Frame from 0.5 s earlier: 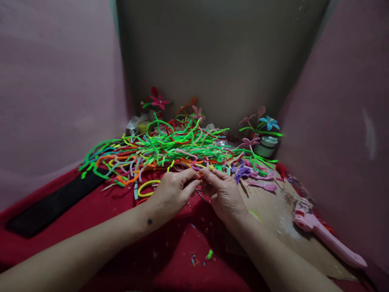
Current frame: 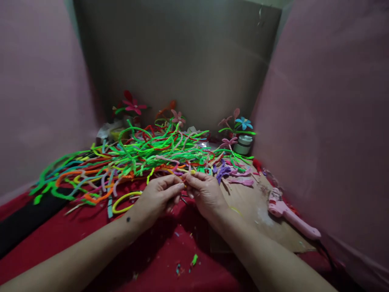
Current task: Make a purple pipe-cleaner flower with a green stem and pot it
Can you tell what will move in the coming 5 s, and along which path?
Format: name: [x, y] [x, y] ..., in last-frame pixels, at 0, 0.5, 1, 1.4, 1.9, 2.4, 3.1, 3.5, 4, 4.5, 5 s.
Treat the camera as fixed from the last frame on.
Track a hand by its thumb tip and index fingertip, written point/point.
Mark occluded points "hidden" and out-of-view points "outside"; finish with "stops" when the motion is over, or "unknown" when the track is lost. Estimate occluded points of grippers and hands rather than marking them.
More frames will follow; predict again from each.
thin wire stem with yellow tip: [181, 187] [155, 214] [157, 215] [157, 216] [158, 216] [157, 216] [157, 219] [159, 218] [169, 209] stops
purple pipe-cleaner petal: hidden hidden hidden hidden [223, 173] [227, 171] [223, 165] [219, 159] [182, 180] [184, 184] [195, 177]
left hand: [188, 184]/[184, 192] [174, 181]/[176, 185] [177, 184]/[177, 188] [178, 185]/[179, 189] [179, 185]/[179, 190] [180, 186]/[179, 191] [180, 185]/[178, 192] [179, 186]/[179, 189] [179, 186]/[182, 187] [181, 190]/[182, 194] [185, 193]/[187, 195]
right hand: [186, 175]/[184, 178] [232, 157]/[232, 156] [231, 181]/[228, 183] [221, 168]/[218, 168] [230, 171]/[224, 170] [232, 172]/[227, 165] [230, 165]/[226, 159] [223, 168]/[224, 164] [189, 192]/[192, 186] [178, 203]/[181, 202] [186, 189]/[187, 186]

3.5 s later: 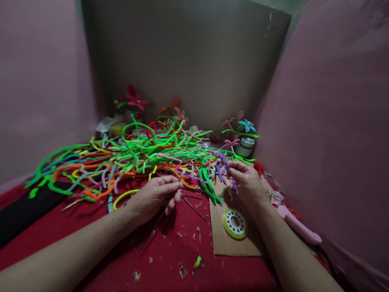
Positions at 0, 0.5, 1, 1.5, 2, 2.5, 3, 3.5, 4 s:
thin wire stem with yellow tip: [161, 217] [174, 209] [172, 211] [176, 211] [176, 213] [172, 216] [177, 213] [184, 210] [176, 202]
purple pipe-cleaner petal: [222, 160] [187, 179] [188, 183] [200, 176] [203, 180] [201, 184] [203, 180] [206, 172] [195, 162]
pink hot glue gun: [291, 220] [291, 220] [291, 220] [291, 220] [291, 220] [291, 220] [282, 212] [288, 208] [295, 175]
left hand: [182, 185]/[182, 188] [184, 185]/[187, 186] [186, 189]/[187, 193] [190, 192]/[192, 195] [192, 192]/[192, 196] [191, 193]/[189, 188] [193, 192]/[191, 184] [200, 182]/[197, 178] [189, 173]/[185, 169]
right hand: [227, 169]/[227, 164] [194, 192]/[197, 185] [182, 202]/[185, 201] [191, 189]/[192, 185] [199, 183]/[199, 187] [202, 188]/[200, 185] [290, 221]/[285, 205] [290, 219]/[288, 207] [286, 186]/[282, 186]

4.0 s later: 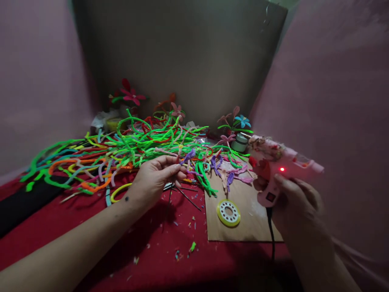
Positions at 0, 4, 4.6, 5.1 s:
thin wire stem with yellow tip: [171, 193] [163, 193] [165, 196] [168, 202]
purple pipe-cleaner petal: [190, 155] [176, 154] [182, 155] [187, 158]
pink hot glue gun: [281, 165] [196, 176] [251, 200] [263, 197]
left hand: [184, 166]/[180, 162] [171, 162]/[171, 162] [174, 167]/[175, 165] [177, 171]/[178, 170]
right hand: [273, 175]/[270, 176] [201, 190]/[194, 175] [254, 209]/[256, 195] [259, 198]/[260, 194]

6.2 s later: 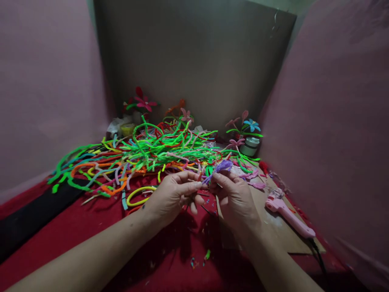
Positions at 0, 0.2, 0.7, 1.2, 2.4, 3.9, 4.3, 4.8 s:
thin wire stem with yellow tip: [191, 203] [191, 203] hidden hidden [185, 207] [188, 207] [185, 199] [189, 199]
purple pipe-cleaner petal: [221, 167] [219, 168] [218, 168] [219, 167] [218, 169] [218, 171] [204, 155] [202, 159]
purple pipe-cleaner petal: [242, 181] [242, 181] [242, 181] [242, 181] [242, 181] [242, 181] [245, 175] [248, 170]
left hand: [204, 185]/[202, 182] [204, 183]/[203, 179] [207, 187]/[204, 183] [208, 189]/[206, 185] [205, 184]/[204, 189] [209, 189]/[203, 197] [200, 174]/[195, 181] [201, 174]/[201, 184]
right hand: [212, 175]/[214, 176] [211, 175]/[213, 177] [210, 177]/[212, 178] [209, 177]/[211, 178] [206, 181]/[209, 179] [207, 187]/[211, 186] [223, 177]/[223, 177] [242, 190]/[238, 185]

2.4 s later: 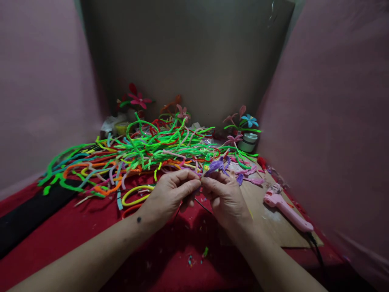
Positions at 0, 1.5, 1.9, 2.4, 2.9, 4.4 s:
thin wire stem with yellow tip: [181, 206] [184, 206] [180, 198] [185, 198] [184, 199] [186, 211]
purple pipe-cleaner petal: [215, 166] [215, 168] [200, 151] [197, 156] [196, 155] [204, 168]
purple pipe-cleaner petal: [240, 178] [240, 178] [243, 172] [246, 166] [248, 161] [212, 181]
left hand: [201, 182]/[200, 187] [206, 187]/[199, 195] [195, 171]/[190, 179] [197, 171]/[197, 182] [197, 171]/[196, 179] [199, 185]/[201, 187]
right hand: [202, 179]/[205, 177] [203, 185]/[207, 183] [220, 174]/[220, 174] [240, 186]/[236, 182] [252, 170]/[252, 159] [215, 178]/[214, 177]

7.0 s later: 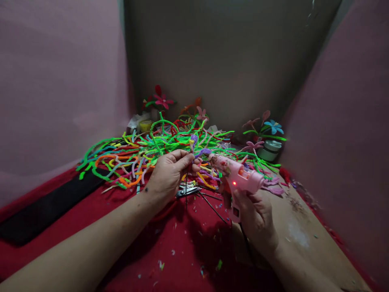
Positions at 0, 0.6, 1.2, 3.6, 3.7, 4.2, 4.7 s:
thin wire stem with yellow tip: [187, 182] [186, 183] [186, 184] [188, 186] [188, 185] [192, 185] [202, 202]
purple pipe-cleaner petal: [194, 140] [196, 141] [195, 142] [196, 142] [196, 141] [201, 145] [213, 154]
purple pipe-cleaner petal: [205, 152] [205, 154] [205, 155] [206, 154] [207, 153] [210, 158] [228, 167]
pink hot glue gun: [250, 167] [236, 177] [236, 177] [257, 178] [262, 189] [305, 223] [326, 239]
left hand: [197, 155]/[194, 158] [198, 156]/[196, 161] [198, 157]/[196, 161] [200, 156]/[196, 160] [200, 156]/[196, 160] [202, 160]/[200, 163] [211, 172]/[209, 173]

